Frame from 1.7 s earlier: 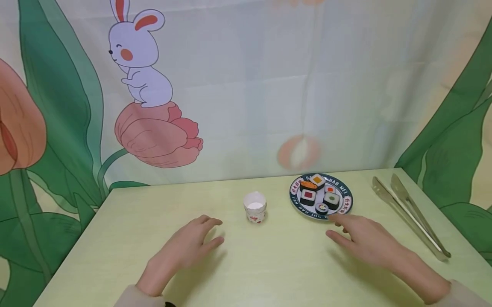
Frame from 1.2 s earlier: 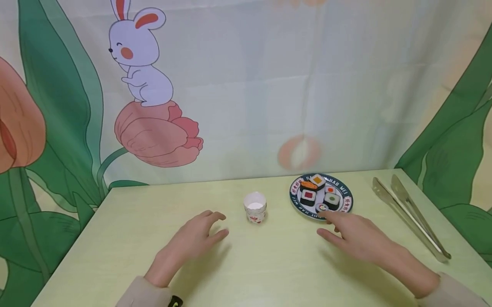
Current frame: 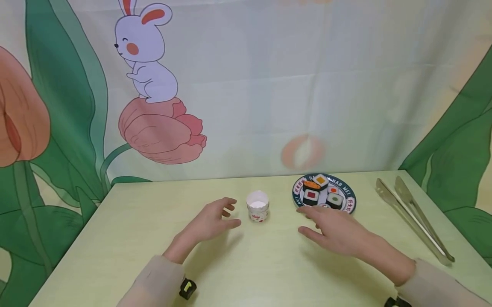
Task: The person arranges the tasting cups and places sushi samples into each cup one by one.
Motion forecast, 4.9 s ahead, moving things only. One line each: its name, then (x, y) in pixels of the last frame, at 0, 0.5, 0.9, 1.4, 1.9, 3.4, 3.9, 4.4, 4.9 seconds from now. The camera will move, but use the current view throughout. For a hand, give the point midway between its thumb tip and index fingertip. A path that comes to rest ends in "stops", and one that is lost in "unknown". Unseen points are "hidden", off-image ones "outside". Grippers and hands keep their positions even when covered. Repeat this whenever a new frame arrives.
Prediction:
left hand: (234, 205) (239, 203) (243, 201) (248, 200) (250, 199) (252, 203) stops
right hand: (286, 213) (276, 209) (274, 204) (269, 204) (266, 204) stops

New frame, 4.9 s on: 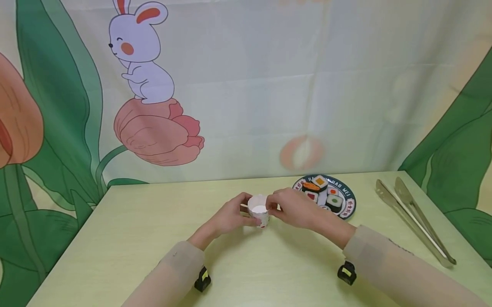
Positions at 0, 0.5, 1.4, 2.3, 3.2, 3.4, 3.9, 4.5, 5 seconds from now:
stack of patterned white paper cups: (258, 213) (258, 215) (258, 217) (255, 216) (252, 218) stops
patterned white paper cup: (258, 206) (258, 206) (260, 199) (266, 188) (266, 183) (266, 183) (266, 186) stops
left hand: (252, 205) (252, 205) (252, 206) (249, 208) (246, 210) stops
right hand: (261, 206) (261, 204) (261, 197) (265, 187) stops

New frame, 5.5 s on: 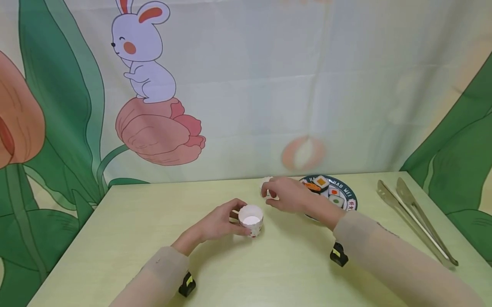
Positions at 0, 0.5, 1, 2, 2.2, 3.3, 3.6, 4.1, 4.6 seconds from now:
patterned white paper cup: hidden hidden hidden (248, 215) (249, 215) (253, 206) (259, 202) (270, 202) (273, 210)
right hand: (258, 195) (253, 204) (252, 213) (251, 215) (251, 214) (257, 202) (262, 198) (271, 199) (273, 205)

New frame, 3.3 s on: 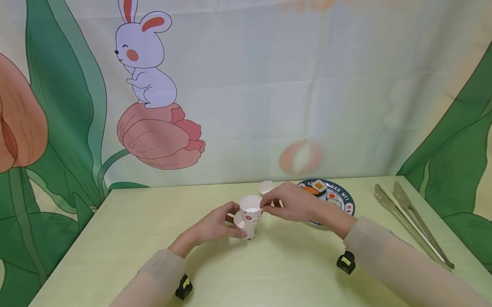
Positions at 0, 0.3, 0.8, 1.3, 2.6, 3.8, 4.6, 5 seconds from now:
patterned white paper cup: (251, 209) (258, 205) (268, 205) (272, 213) (270, 223) stops
left hand: (240, 216) (238, 215) (236, 215) (235, 216) (233, 216) (232, 219) (232, 222) (233, 225)
right hand: (255, 205) (261, 201) (270, 202) (272, 208) (271, 218) (268, 217) (255, 219) (246, 224)

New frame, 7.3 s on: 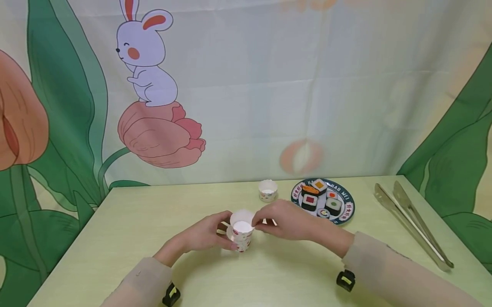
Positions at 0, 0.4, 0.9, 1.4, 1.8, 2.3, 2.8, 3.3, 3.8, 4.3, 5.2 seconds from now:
patterned white paper cup: (243, 224) (250, 223) (263, 228) (269, 238) (272, 248) (277, 260) (279, 270) stops
right hand: (249, 221) (256, 220) (267, 223) (272, 230) (275, 237) (280, 247) (282, 254) (280, 251) (267, 235) (245, 228) (240, 228)

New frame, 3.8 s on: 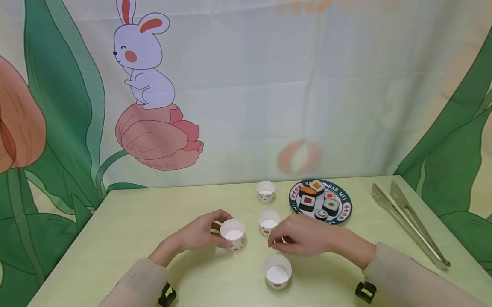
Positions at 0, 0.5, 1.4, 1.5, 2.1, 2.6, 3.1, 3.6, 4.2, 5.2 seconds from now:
stack of patterned white paper cups: (232, 235) (232, 235) (233, 235) (232, 235) (232, 236) (232, 240) (229, 241) (225, 237) stops
patterned white paper cup: hidden hidden (233, 230) (232, 230) (232, 231) (230, 229) (229, 224) (234, 212) (233, 198) (220, 198)
left hand: (229, 224) (229, 224) (229, 224) (229, 224) (230, 225) (228, 226) (226, 224) (223, 226) stops
right hand: (265, 236) (243, 229) (238, 229) (238, 229) (238, 228) (236, 224) (235, 217) (238, 206) (236, 198) (224, 195)

